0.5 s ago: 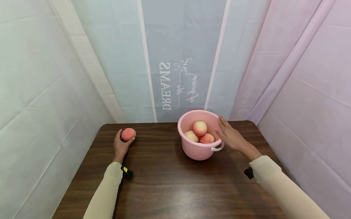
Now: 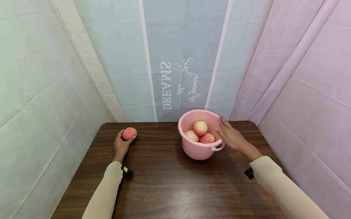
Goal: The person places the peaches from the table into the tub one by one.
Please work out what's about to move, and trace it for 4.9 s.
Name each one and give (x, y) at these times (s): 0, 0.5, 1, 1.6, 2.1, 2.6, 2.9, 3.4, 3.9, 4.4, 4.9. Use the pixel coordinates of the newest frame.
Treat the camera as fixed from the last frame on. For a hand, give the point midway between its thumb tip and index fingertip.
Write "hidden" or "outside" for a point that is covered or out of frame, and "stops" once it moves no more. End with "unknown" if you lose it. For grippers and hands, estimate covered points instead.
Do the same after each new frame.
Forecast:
pink peach: (129, 134) (130, 131) (136, 125) (149, 124) (156, 120) (163, 117) (169, 117) (177, 115) (185, 118) (193, 120) (198, 125)
left hand: (130, 134) (131, 131) (137, 124) (150, 123) (159, 120) (166, 116) (173, 116) (180, 115) (189, 117) (197, 120) (203, 125)

